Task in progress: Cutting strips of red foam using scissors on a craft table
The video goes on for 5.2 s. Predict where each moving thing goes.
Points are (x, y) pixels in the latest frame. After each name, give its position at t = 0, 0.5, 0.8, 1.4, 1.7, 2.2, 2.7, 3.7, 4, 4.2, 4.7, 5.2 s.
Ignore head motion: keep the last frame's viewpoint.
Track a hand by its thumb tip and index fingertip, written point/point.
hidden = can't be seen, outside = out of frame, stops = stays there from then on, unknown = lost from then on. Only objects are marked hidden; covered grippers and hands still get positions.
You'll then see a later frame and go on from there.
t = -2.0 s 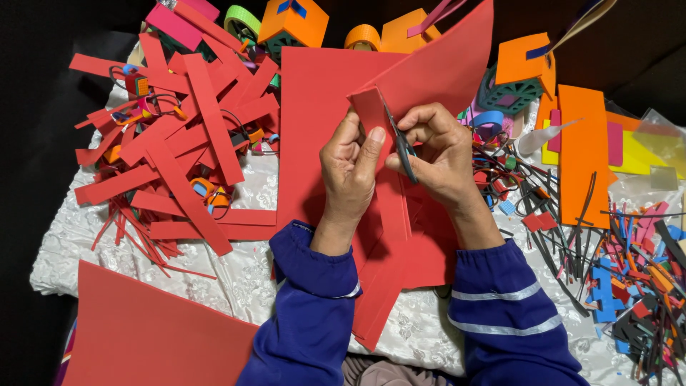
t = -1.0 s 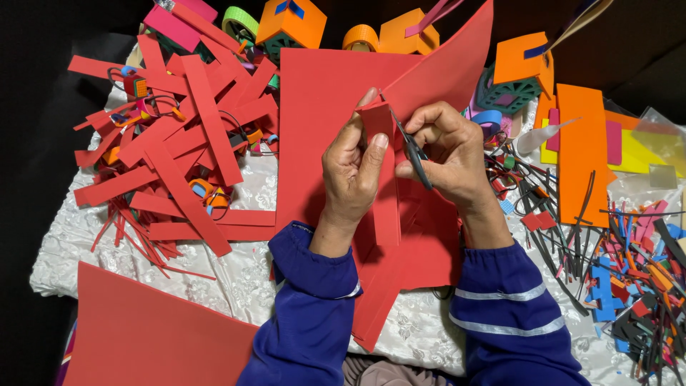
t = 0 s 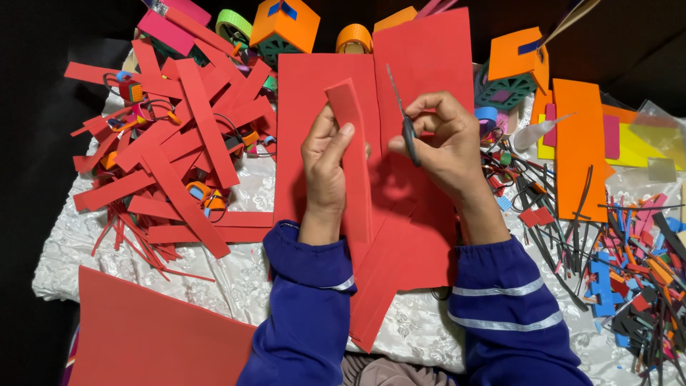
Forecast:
small black-handled scissors: (406, 123) (376, 157) (376, 162) (390, 173) stops
red foam sheet: (424, 77) (424, 77) (424, 77) (424, 77) (424, 77) (412, 78) (340, 73) (366, 76) (420, 67) (445, 76) (458, 84) (457, 82)
stack of red foam strips: (354, 161) (329, 139) (323, 137) (337, 144) (456, 49) (433, 49) (369, 64) (328, 111) (389, 116) (414, 123) (435, 127) (434, 129)
left hand: (348, 128)/(345, 96) (312, 113)/(308, 103) (299, 113)/(294, 99) (288, 114)/(284, 96) (324, 112)/(306, 84) (368, 127)/(341, 92) (320, 109)/(315, 86) (334, 118)/(323, 94) (379, 139)/(368, 112) (394, 145)/(395, 116) (399, 143)/(412, 121) (390, 141)/(414, 122)
right hand: (389, 142)/(408, 109) (382, 170)/(381, 152) (368, 168)/(362, 160) (380, 168)/(379, 168) (469, 100)/(469, 94) (460, 102)/(463, 101) (381, 129)/(383, 124) (363, 153)/(365, 143) (377, 154)/(435, 86) (390, 143)/(444, 82) (413, 142)/(443, 95) (433, 145)/(446, 99)

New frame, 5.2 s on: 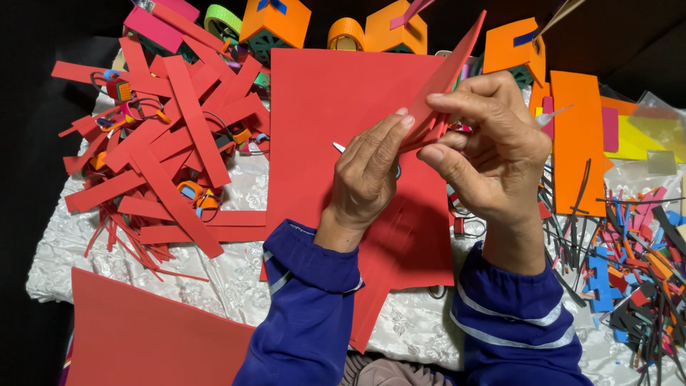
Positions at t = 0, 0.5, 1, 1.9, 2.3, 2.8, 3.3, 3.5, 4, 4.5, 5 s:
red foam sheet: (445, 81) (480, 86) (470, 89) (455, 171) (464, 184) (445, 179) (315, 71) (313, 72) (314, 73) (328, 72) (330, 71)
stack of red foam strips: (427, 129) (464, 126) (453, 124) (457, 128) (440, 145) (420, 143) (287, 108) (285, 106) (291, 104) (302, 102) (306, 100)
left hand: (383, 141)/(406, 121) (393, 139)/(406, 124) (382, 142)/(399, 122) (397, 148)/(410, 126) (403, 164)/(419, 139) (404, 156)/(409, 139) (302, 125)/(297, 120) (301, 125)/(294, 120) (304, 121)/(297, 117) (321, 119)/(309, 111) (315, 122)/(312, 110)
right hand: (424, 145)/(437, 97) (500, 117)/(523, 98) (484, 121)/(510, 99) (480, 128)/(485, 89) (491, 107)/(490, 73) (462, 101)/(460, 71) (363, 148)/(355, 127) (357, 157)/(349, 131) (357, 141)/(366, 131) (352, 148)/(355, 125) (359, 146)/(361, 123)

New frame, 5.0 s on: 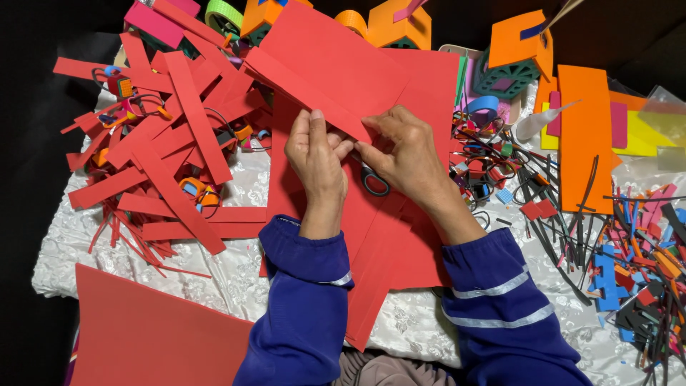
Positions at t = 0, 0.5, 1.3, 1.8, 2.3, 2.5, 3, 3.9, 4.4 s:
small black-handled scissors: (372, 176) (372, 176) (372, 176) (372, 176) (372, 176) (371, 169) (405, 124) (416, 141) (415, 141)
red foam sheet: (332, 66) (333, 66) (401, 46) (426, 49) (299, 56) (302, 52) (290, 50) (315, 46) (316, 48)
stack of red foam strips: (308, 96) (312, 95) (391, 82) (416, 84) (278, 92) (279, 94) (269, 92) (283, 89) (283, 90)
left hand: (317, 119)/(314, 106) (331, 125)/(321, 110) (381, 130)/(382, 95) (380, 138)/(398, 107) (304, 114)/(266, 101) (300, 110)/(269, 93) (290, 114)/(266, 98) (307, 117)/(286, 101) (312, 114)/(290, 95)
right hand: (361, 143)/(364, 119) (369, 143)/(371, 120) (382, 117)/(405, 71) (399, 108)/(425, 75) (394, 176)/(394, 166) (384, 187)/(393, 166) (431, 145)/(413, 111) (403, 172)/(403, 135) (404, 170)/(403, 136)

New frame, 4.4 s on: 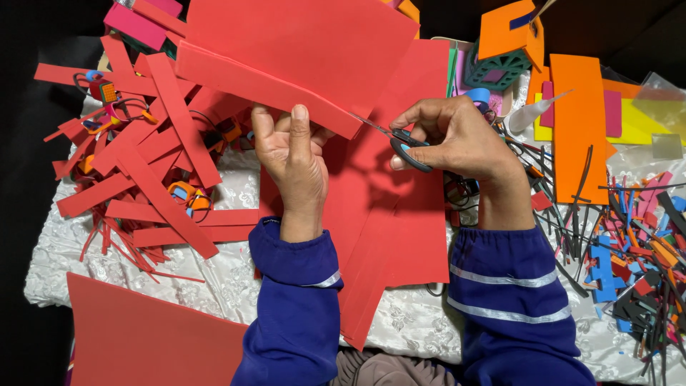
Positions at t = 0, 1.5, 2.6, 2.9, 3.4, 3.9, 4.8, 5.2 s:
small black-handled scissors: (396, 138) (391, 135) (373, 136) (376, 136) (375, 136) (368, 134) (371, 128) (371, 127)
red foam sheet: (300, 45) (299, 46) (304, 44) (309, 46) (314, 50) (316, 50) (331, 51) (333, 51)
stack of red foam strips: (268, 89) (269, 90) (276, 94) (280, 95) (283, 101) (283, 98) (292, 98) (292, 99)
left hand: (299, 113)/(276, 95) (298, 116)/(276, 96) (302, 111)/(272, 88) (305, 114)/(277, 90) (309, 111)/(290, 93) (311, 109)/(295, 92) (324, 112)/(310, 93) (324, 113)/(312, 96)
right hand: (393, 167)/(392, 132) (388, 166)/(387, 128) (369, 159)/(375, 121) (375, 163)/(380, 122) (372, 161)/(381, 121) (365, 163)/(390, 111) (372, 151)/(412, 101) (373, 152)/(413, 103)

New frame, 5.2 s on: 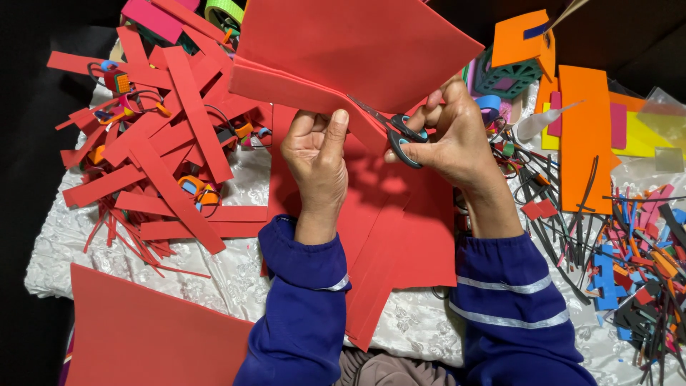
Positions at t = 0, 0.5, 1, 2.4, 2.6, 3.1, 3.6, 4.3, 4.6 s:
small black-handled scissors: (391, 128) (394, 128) (403, 142) (387, 130) (389, 130) (389, 129) (404, 142) (463, 111) (457, 95)
red foam sheet: (352, 51) (357, 50) (344, 50) (367, 53) (379, 52) (385, 52) (379, 55) (366, 87) (355, 85)
stack of red foam strips: (309, 96) (314, 95) (307, 95) (335, 93) (343, 94) (348, 97) (344, 95) (401, 134) (399, 131)
left hand: (340, 112)/(328, 95) (345, 113)/(335, 96) (335, 109)/(318, 87) (357, 122)/(348, 96) (357, 129)/(353, 112) (367, 126)/(364, 110) (353, 124)/(350, 111) (234, 135)/(320, 96) (351, 131)/(333, 103)
right hand: (387, 152)/(428, 106) (388, 153)/(427, 109) (397, 170)/(406, 132) (380, 152)/(393, 117) (379, 153)/(395, 117) (379, 152)/(397, 115) (396, 171)/(399, 118) (447, 132)/(462, 94) (459, 110)/(459, 80)

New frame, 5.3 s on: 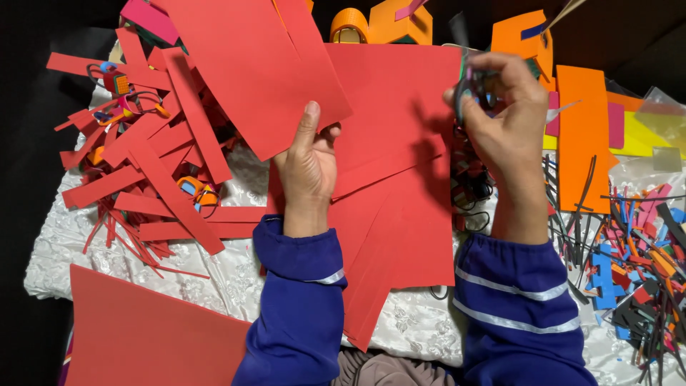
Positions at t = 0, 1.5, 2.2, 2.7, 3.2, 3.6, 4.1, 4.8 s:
small black-handled scissors: (465, 77) (359, 145) (358, 145) (358, 146) (358, 146) (359, 144) stops
left hand: (315, 100)/(293, 90) (324, 107)/(302, 98) (323, 112)/(307, 106) (324, 98)/(314, 97) (316, 101)/(307, 99) (321, 101)/(310, 97) (326, 101)/(307, 94) (331, 102)/(312, 94)
right hand: (451, 91)/(469, 62) (344, 161)/(351, 138) (344, 162)/(350, 135) (348, 159)/(349, 134) (347, 162)/(352, 135) (347, 159)/(352, 133) (351, 160)/(354, 134) (351, 163)/(356, 136)

